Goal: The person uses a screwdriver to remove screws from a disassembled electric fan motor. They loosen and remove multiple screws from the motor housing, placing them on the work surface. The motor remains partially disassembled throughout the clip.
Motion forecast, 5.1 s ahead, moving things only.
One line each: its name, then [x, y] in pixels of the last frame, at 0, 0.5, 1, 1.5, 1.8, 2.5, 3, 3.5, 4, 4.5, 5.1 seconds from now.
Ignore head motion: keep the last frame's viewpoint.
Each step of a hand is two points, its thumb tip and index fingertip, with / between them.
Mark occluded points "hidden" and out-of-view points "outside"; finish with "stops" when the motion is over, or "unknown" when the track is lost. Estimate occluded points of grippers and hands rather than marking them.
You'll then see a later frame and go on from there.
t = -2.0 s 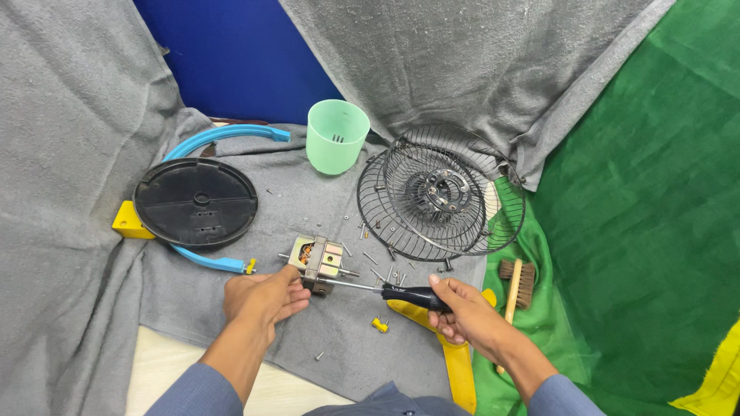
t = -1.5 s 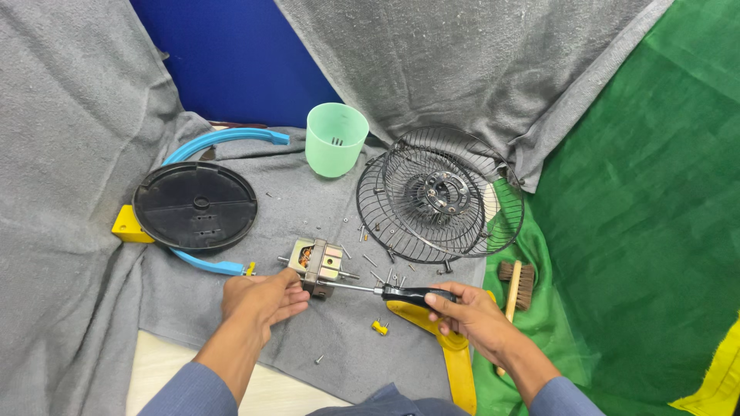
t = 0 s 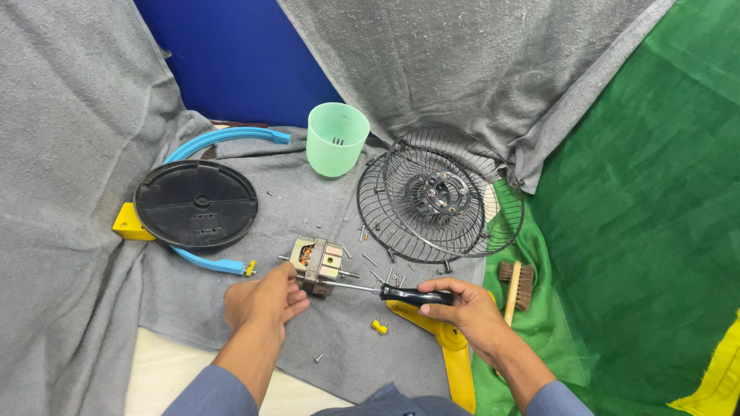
black-handled screwdriver: [388, 294] [392, 293] [391, 293] [394, 297] [392, 297] [391, 299] [391, 299] [389, 299] [388, 305] [386, 305] [382, 311]
left hand: [292, 266]/[293, 280] [298, 281]/[298, 281] [301, 283]/[295, 276] [317, 287]/[299, 276] [315, 288]/[298, 277] [315, 287]/[296, 277] [314, 286]/[299, 277] [314, 289]/[295, 282] [314, 289]/[295, 281] [312, 288]/[294, 287] [309, 285]/[294, 281]
right hand: [424, 312]/[419, 290] [426, 314]/[422, 292] [427, 313]/[423, 287] [430, 321]/[426, 294] [433, 312]/[429, 293] [423, 306]/[428, 295] [430, 290]/[425, 322] [421, 322]/[427, 304] [433, 291]/[434, 339] [421, 324]/[422, 321] [424, 307]/[424, 347]

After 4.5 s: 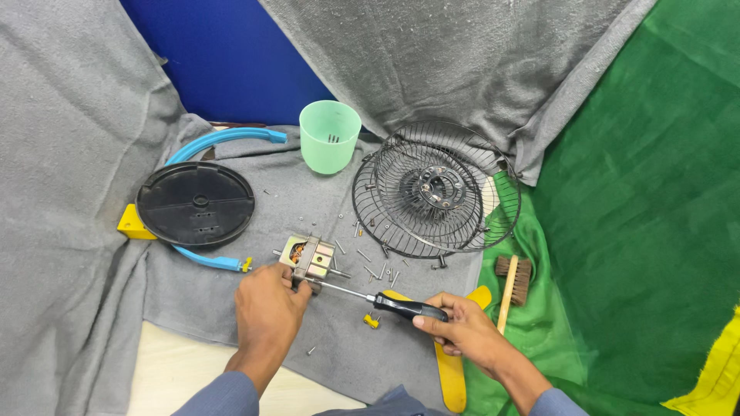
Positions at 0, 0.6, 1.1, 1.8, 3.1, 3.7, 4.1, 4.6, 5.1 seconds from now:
left hand: [307, 285]/[290, 284] [304, 283]/[290, 279] [298, 285]/[285, 282] [301, 282]/[288, 274] [287, 272]/[286, 279] [283, 266]/[283, 278] stops
right hand: [417, 322]/[419, 319] [420, 305]/[421, 346] [410, 325]/[415, 320] [415, 296]/[418, 336] [413, 302]/[416, 323] [412, 294]/[410, 310] [404, 327]/[405, 299] [407, 319]/[412, 293] [404, 321]/[399, 290]

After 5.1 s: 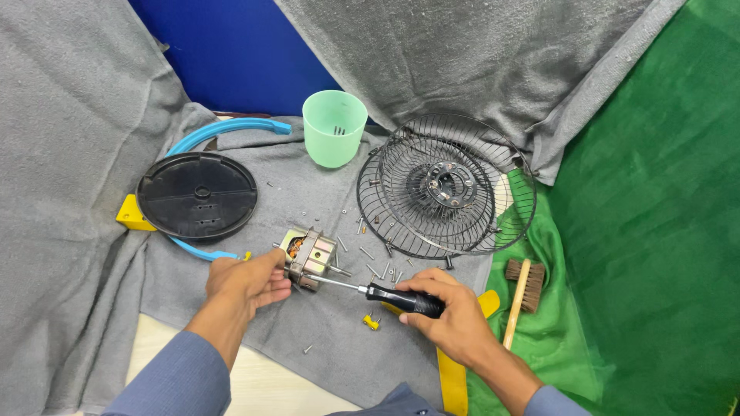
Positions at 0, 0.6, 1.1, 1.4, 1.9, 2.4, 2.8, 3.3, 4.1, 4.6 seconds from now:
black-handled screwdriver: [375, 292] [377, 292] [373, 298] [373, 293] [373, 298] [371, 299] [376, 302] [382, 305] [322, 275] [294, 279]
left hand: [282, 256]/[277, 269] [284, 257]/[281, 279] [282, 256]/[284, 280] [279, 274]/[277, 266] [279, 270]/[279, 276] [278, 269]/[275, 269] [283, 268]/[281, 269] [308, 288]/[290, 272] [308, 283]/[288, 272] [306, 282]/[286, 273]
right hand: [403, 323]/[399, 290] [404, 326]/[397, 291] [400, 330]/[393, 297] [404, 319]/[391, 295] [403, 325]/[388, 301] [401, 329]/[385, 301] [405, 324]/[389, 302] [406, 330]/[399, 306] [334, 294]/[331, 276] [313, 288]/[314, 275]

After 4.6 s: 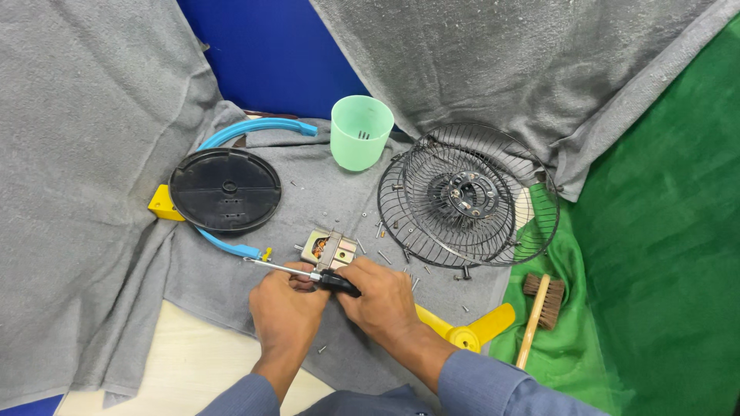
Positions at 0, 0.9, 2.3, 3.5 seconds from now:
black-handled screwdriver: [318, 277] [325, 266] [330, 259] [343, 261]
left hand: [328, 282]/[310, 272] [313, 270]/[314, 268] [308, 266]/[302, 268] [304, 266]/[310, 270]
right hand: [336, 288]/[338, 275] [338, 285]/[341, 273] [326, 295]/[329, 290] [330, 292]/[328, 284]

